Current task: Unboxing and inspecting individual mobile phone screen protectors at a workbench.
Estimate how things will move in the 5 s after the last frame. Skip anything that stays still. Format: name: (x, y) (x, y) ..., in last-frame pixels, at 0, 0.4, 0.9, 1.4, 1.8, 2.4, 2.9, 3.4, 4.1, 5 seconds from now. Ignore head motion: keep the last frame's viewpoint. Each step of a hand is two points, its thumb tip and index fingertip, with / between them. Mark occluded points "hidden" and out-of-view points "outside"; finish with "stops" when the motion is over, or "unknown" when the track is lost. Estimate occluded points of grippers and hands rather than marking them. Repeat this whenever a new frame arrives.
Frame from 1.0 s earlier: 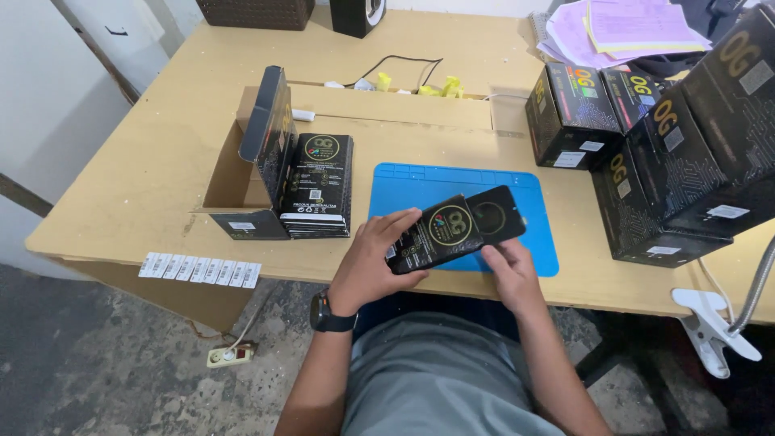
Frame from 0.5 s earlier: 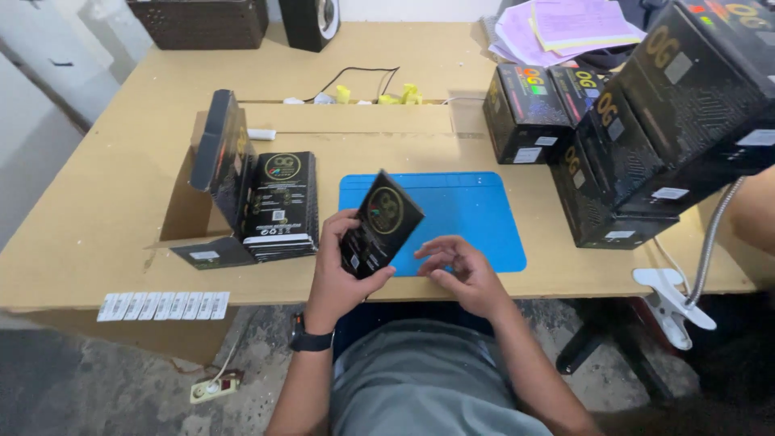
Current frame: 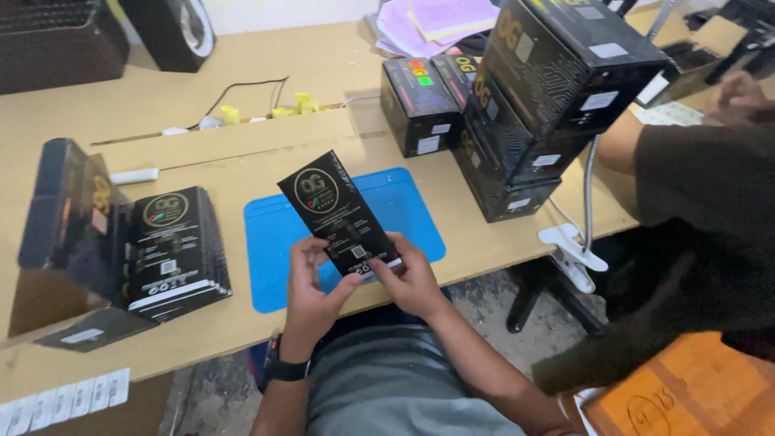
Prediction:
black OG packaging sleeve: (340, 217) (450, 198) (452, 209) stops
black OG packaging sleeve: (168, 247) (168, 247) (168, 247) (168, 247) (168, 247) (168, 247) (168, 247) (168, 247) (168, 247) (336, 251)
left hand: (366, 275)/(330, 247) (379, 287)/(367, 259) (380, 289)/(369, 266) (379, 285)/(371, 265) (374, 275)/(370, 263) (376, 278)/(371, 265) (378, 283)/(373, 266) (376, 277)/(371, 265) (237, 290)/(200, 262) (292, 283)/(290, 261)
right hand: (373, 262)/(373, 238) (474, 229)/(467, 213) (469, 238)/(472, 216) (469, 237)/(465, 218) (468, 237)/(465, 222) (467, 237)/(465, 222) (467, 236)/(466, 222) (466, 237)/(465, 221) (411, 258)/(404, 255) (387, 235)/(391, 223)

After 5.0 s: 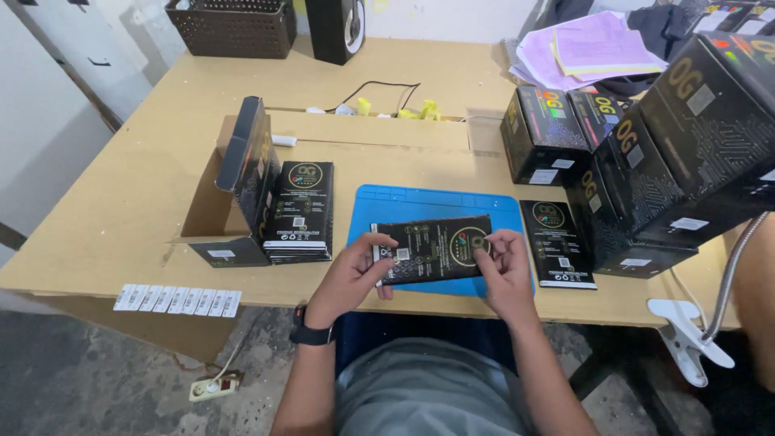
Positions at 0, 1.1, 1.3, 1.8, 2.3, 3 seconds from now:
black OG packaging sleeve: (432, 249) (429, 259) (423, 248) (390, 208) (365, 201) (371, 213)
phone screen panel with orange flex cable: hidden hidden (495, 250) (523, 209) (515, 216) (507, 222)
left hand: (392, 265)/(396, 245) (376, 258)/(371, 214) (369, 252)/(369, 216) (353, 245)/(355, 215) (366, 246)/(360, 220) (380, 257)/(384, 234)
right hand: (485, 250)/(492, 239) (467, 266)/(462, 280) (494, 254)/(492, 265) (552, 238)/(541, 226) (550, 242)/(540, 231) (542, 241)/(532, 235)

